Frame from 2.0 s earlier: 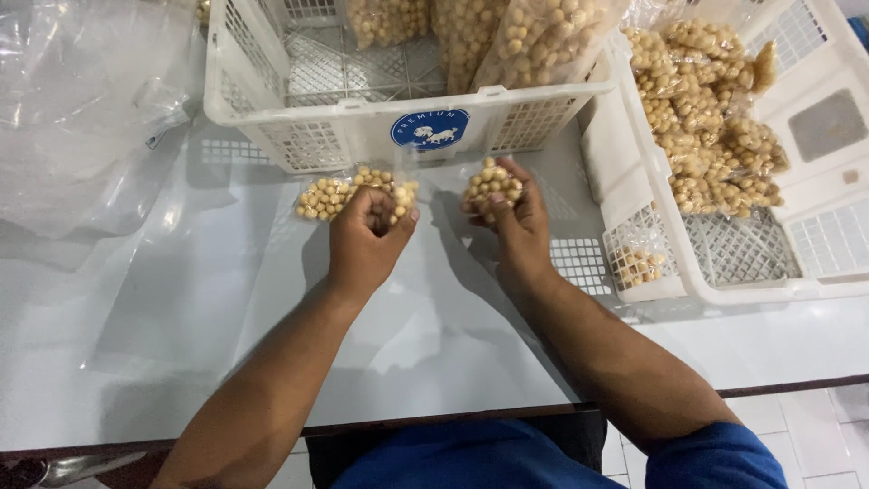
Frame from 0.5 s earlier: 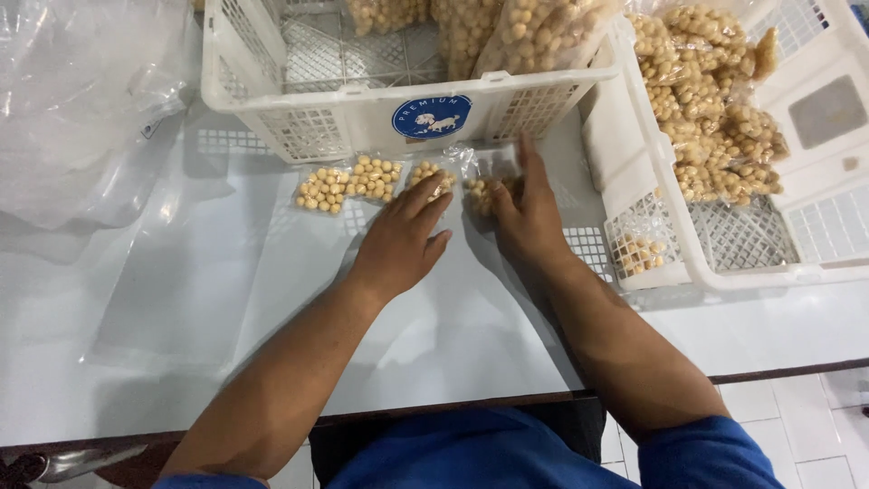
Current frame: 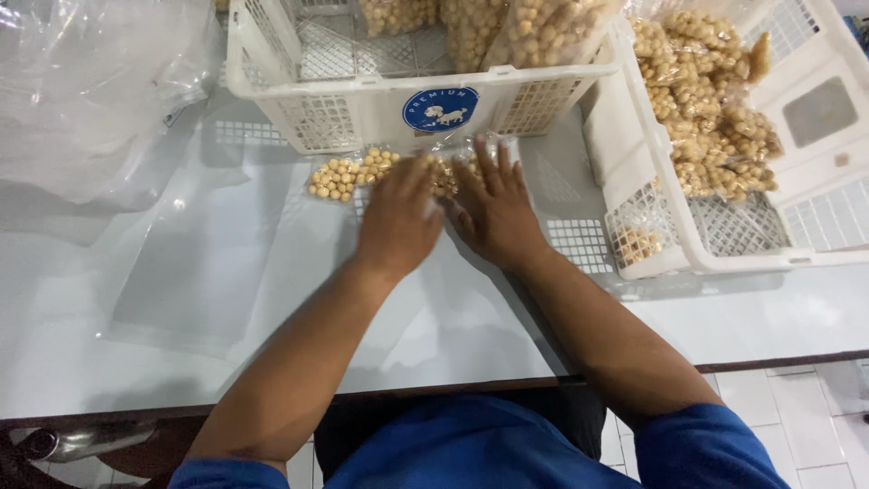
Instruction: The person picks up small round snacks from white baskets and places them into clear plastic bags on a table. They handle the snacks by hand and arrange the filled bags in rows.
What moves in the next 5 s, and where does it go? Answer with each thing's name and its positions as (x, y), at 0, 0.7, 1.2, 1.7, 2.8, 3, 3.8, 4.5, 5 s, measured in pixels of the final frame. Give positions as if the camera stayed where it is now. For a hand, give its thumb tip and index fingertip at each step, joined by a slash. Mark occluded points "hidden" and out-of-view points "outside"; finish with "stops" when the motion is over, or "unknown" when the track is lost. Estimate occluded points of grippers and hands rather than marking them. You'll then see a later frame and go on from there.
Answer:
left hand: (439, 200)/(439, 162) (358, 208)/(355, 179) (465, 255)/(460, 214) (443, 261)/(452, 226) (440, 256)/(452, 233) (438, 254)/(451, 235) (428, 246)/(451, 235) (428, 251)/(449, 245) (439, 244)/(455, 226)
right hand: (454, 208)/(452, 157) (434, 215)/(441, 162) (487, 264)/(470, 231) (694, 102)/(656, 19) (636, 72)/(609, 35) (610, 62)/(618, 23) (621, 55)/(623, 22) outside (710, 67)/(710, 4)

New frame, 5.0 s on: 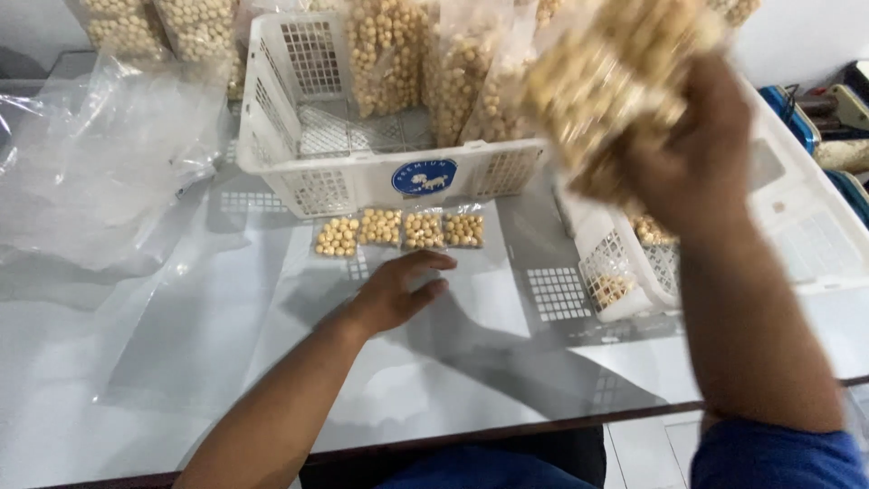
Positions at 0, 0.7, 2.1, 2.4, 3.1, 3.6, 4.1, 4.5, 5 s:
small clear packet of round snacks: hidden (460, 264) (375, 281) (456, 217) (505, 198) stops
small clear packet of round snacks: hidden hidden (409, 326) (409, 326) (409, 326) (377, 294) (348, 251) stops
small clear packet of round snacks: hidden hidden (465, 298) (458, 308) (457, 304) (460, 298) (445, 281) (397, 248) (389, 238)
small clear packet of round snacks: hidden hidden hidden hidden hidden (481, 311) (466, 299) (466, 293) (455, 265)
small clear packet of round snacks: hidden (503, 304) (511, 325) stops
left hand: (441, 281)/(454, 266) (443, 284)/(435, 256) (357, 287)/(361, 268) (450, 235)/(434, 214) (409, 251)/(393, 252) (358, 297)/(369, 282) (422, 286)/(413, 236) (392, 262)/(391, 249) (442, 283)/(431, 241)
right hand: (647, 124)/(638, 80) (464, 274)/(457, 258) (471, 286)/(467, 304) (465, 297)/(470, 315) (467, 297)/(471, 315) (469, 292)/(475, 312) (457, 277)/(455, 296) (461, 286)/(454, 289) (457, 265)/(441, 237)

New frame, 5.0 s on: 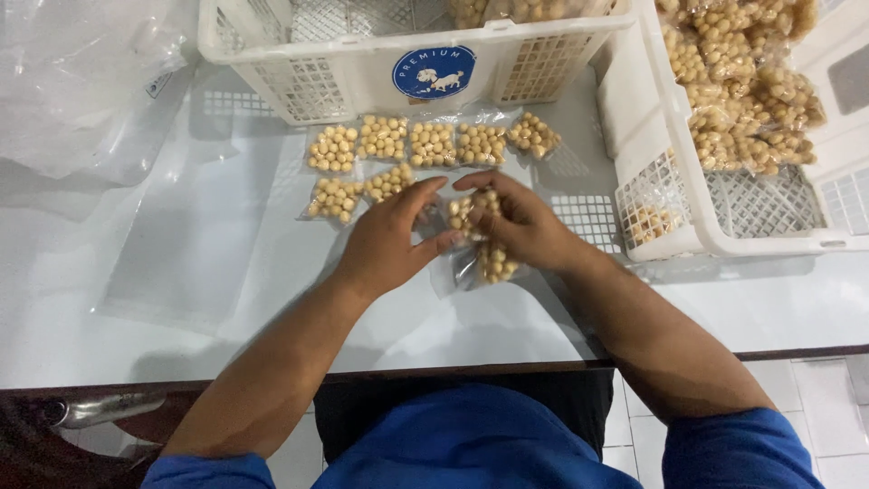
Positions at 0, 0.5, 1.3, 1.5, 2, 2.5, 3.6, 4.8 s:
small clear packet of round snacks: (471, 212) (438, 208) (442, 203) hidden hidden hidden hidden hidden
small clear packet of round snacks: (496, 262) (496, 262) (499, 216) (489, 191) stops
small clear packet of round snacks: hidden hidden hidden hidden hidden hidden (773, 54) (545, 180)
left hand: (455, 232)/(444, 181) (423, 179)/(450, 177) (430, 201)/(435, 194) (471, 223)/(484, 199) (476, 232)/(490, 207) (474, 226)/(489, 199) (476, 225)/(480, 200) (479, 226)/(493, 180)
right hand: (473, 212)/(456, 177) (484, 230)/(474, 207) (506, 232)/(496, 223) (498, 201)/(487, 167) (758, 102)/(735, 115) (716, 79)/(720, 71) (716, 130)/(722, 85) (517, 229)/(532, 185)

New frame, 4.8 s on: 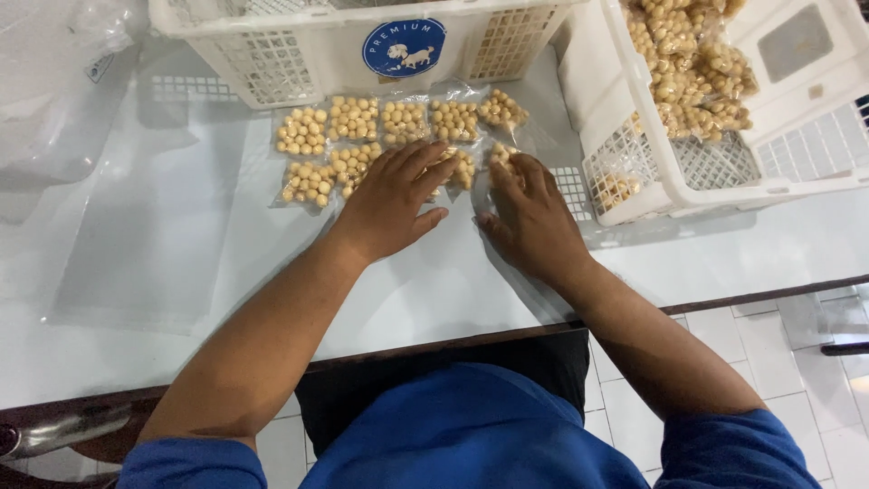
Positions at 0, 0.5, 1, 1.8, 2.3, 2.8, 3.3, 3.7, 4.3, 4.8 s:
left hand: (445, 211)/(455, 165) (436, 186)/(429, 122) (347, 139)/(331, 106) (340, 143)/(322, 110) (352, 151)/(328, 109) (371, 168)/(352, 132) stops
right hand: (482, 212)/(493, 169) (475, 168)/(483, 117) (425, 147)/(442, 93) (423, 150)/(440, 96) (488, 161)/(482, 140) (718, 90)/(710, 25) (731, 152)/(694, 61) (705, 154)/(689, 73) (685, 161)/(688, 85) (690, 146)/(686, 80)

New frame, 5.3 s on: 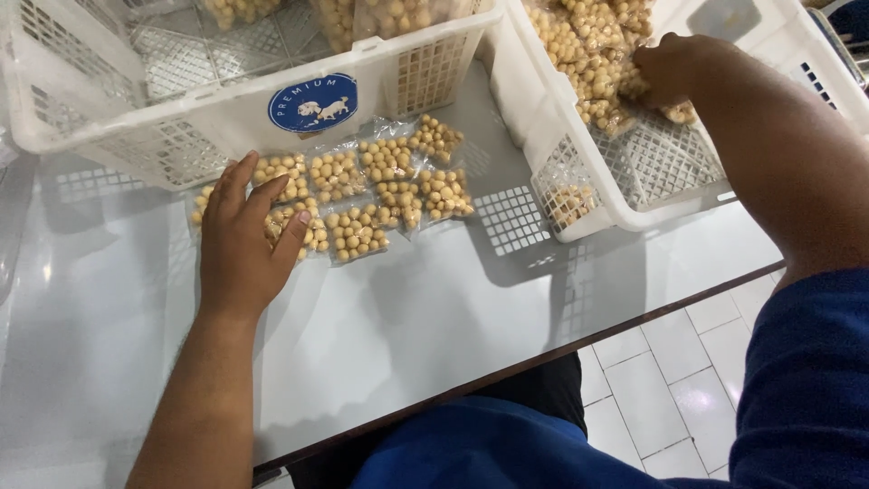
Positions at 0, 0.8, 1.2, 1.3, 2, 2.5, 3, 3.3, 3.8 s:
small clear packet of round snacks: hidden (707, 7) outside (520, 139) (239, 247) (231, 298) stops
small clear packet of round snacks: hidden hidden hidden hidden (346, 308) (342, 290) (310, 273) (278, 282) (296, 275)
small clear packet of round snacks: hidden hidden hidden hidden (342, 279) (343, 256) (355, 215) (353, 251) (350, 257)
left hand: (301, 214)/(284, 181) (295, 215)/(278, 182) (323, 228)/(306, 178) (331, 265)/(335, 196) (190, 208)/(207, 221) (191, 235)/(165, 210) (312, 268)/(293, 200) (277, 266)/(277, 223) (307, 239)/(304, 219)
right hand: (641, 105)/(640, 61) outside (644, 21)/(599, 12) (506, 179)/(474, 146) (333, 290)/(312, 264) (344, 276)/(324, 219) (374, 222)/(357, 170) (363, 246)/(356, 211) (366, 250)/(388, 253)

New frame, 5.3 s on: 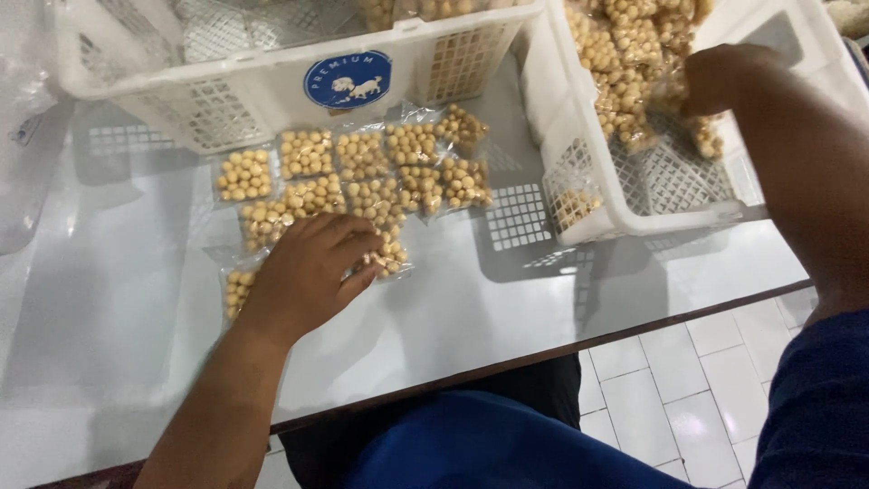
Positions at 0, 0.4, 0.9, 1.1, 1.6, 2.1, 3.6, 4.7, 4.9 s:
small clear packet of round snacks: (672, 90) (731, 9) (424, 253) (422, 253) (436, 244) (435, 259) (432, 252) stops
small clear packet of round snacks: hidden hidden (442, 281) (455, 269) (480, 234) hidden (488, 247) stops
small clear packet of round snacks: (706, 137) (706, 137) (706, 137) (706, 137) (706, 137) (706, 137) (706, 137) (646, 147) (648, 151)
left hand: (376, 268)/(379, 244) (354, 239)/(348, 208) (343, 227)/(337, 203) (341, 226)/(337, 203) (430, 291)/(440, 265) (428, 309)/(435, 282) (424, 298)/(435, 241) (472, 334)/(483, 274) (469, 328)/(481, 272)
right hand: (684, 104)/(701, 86) (765, 84)/(734, 68) (457, 275)/(421, 259) (469, 276)/(438, 233) (483, 270)/(479, 237) (458, 296)/(464, 231) (707, 66)/(700, 57) (644, 148)/(650, 131) (644, 152)/(658, 115)

